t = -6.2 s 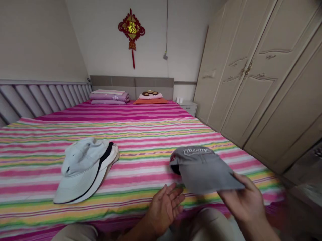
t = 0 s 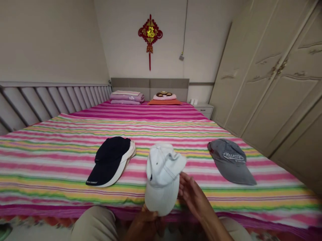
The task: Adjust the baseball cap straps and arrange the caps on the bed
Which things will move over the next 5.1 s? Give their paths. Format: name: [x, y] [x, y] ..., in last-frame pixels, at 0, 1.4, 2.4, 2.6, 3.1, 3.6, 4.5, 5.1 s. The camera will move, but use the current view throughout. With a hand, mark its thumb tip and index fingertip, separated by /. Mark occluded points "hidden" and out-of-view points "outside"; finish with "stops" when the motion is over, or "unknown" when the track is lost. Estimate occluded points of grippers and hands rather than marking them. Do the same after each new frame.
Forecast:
white baseball cap with dark logo: hidden [188, 217] [188, 225] [188, 228] [189, 230] [188, 236] [173, 228] [172, 233]
right hand: [190, 177]/[178, 173] [216, 223]/[206, 207] [227, 217]/[222, 216] [228, 226]/[226, 224] [222, 208]/[216, 206] [222, 207]/[212, 206] [213, 205]/[208, 209] [194, 189]/[195, 200]

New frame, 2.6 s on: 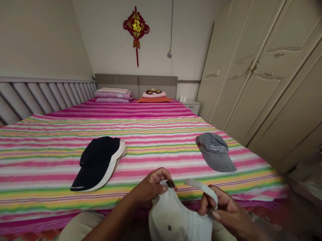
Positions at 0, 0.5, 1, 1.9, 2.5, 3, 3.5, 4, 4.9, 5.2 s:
white baseball cap with dark logo: [179, 217] [179, 219] [179, 224] [165, 220] [163, 224] [160, 226] [161, 229] [161, 229] [159, 231] [158, 231]
left hand: [169, 189]/[170, 181] [176, 192]/[173, 186] [175, 188]/[174, 180] [167, 185]/[173, 176] [162, 184]/[168, 175] [160, 185]/[165, 171] [161, 193]/[166, 173] [164, 191]/[165, 182] [163, 196]/[159, 170] [165, 197]/[162, 171]
right hand: [213, 209]/[211, 207] [208, 194]/[203, 194] [208, 194]/[200, 194] [200, 193]/[195, 197] [183, 180]/[184, 190] [177, 185]/[179, 196] [172, 187]/[178, 199] [172, 186]/[178, 198] [170, 189]/[174, 198] [169, 192]/[174, 205]

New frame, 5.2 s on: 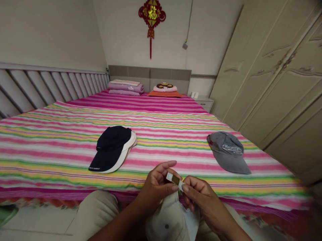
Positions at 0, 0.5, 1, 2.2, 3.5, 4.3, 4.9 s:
white baseball cap with dark logo: [171, 217] [171, 214] [172, 215] [174, 214] [181, 207] [171, 199] [178, 201]
left hand: [179, 187]/[175, 163] [178, 187]/[174, 163] [181, 190]/[177, 163] [178, 182]/[177, 183] [156, 168]/[167, 178] [156, 164]/[157, 171] [158, 173]/[166, 170]
right hand: [183, 183]/[186, 196] [186, 181]/[184, 192] [183, 181]/[186, 194] [184, 179]/[187, 182] [202, 174]/[197, 173] [205, 185]/[188, 181] [202, 176]/[193, 174]

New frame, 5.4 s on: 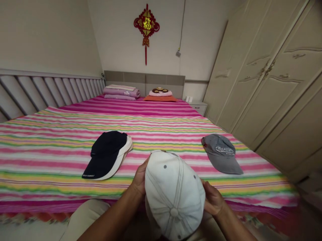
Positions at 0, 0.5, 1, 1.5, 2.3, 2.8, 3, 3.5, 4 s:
white baseball cap with dark logo: [174, 195] [186, 190] [181, 192] [173, 184] [178, 187] [176, 189] [177, 190] [179, 190] [175, 190]
left hand: [156, 162]/[160, 165] [152, 172]/[161, 165] [157, 170]/[168, 179] [156, 159]/[167, 161] [147, 167]/[162, 165] [148, 164]/[164, 165] [155, 163]/[171, 165] [163, 169]/[180, 172] [152, 159]/[173, 159]

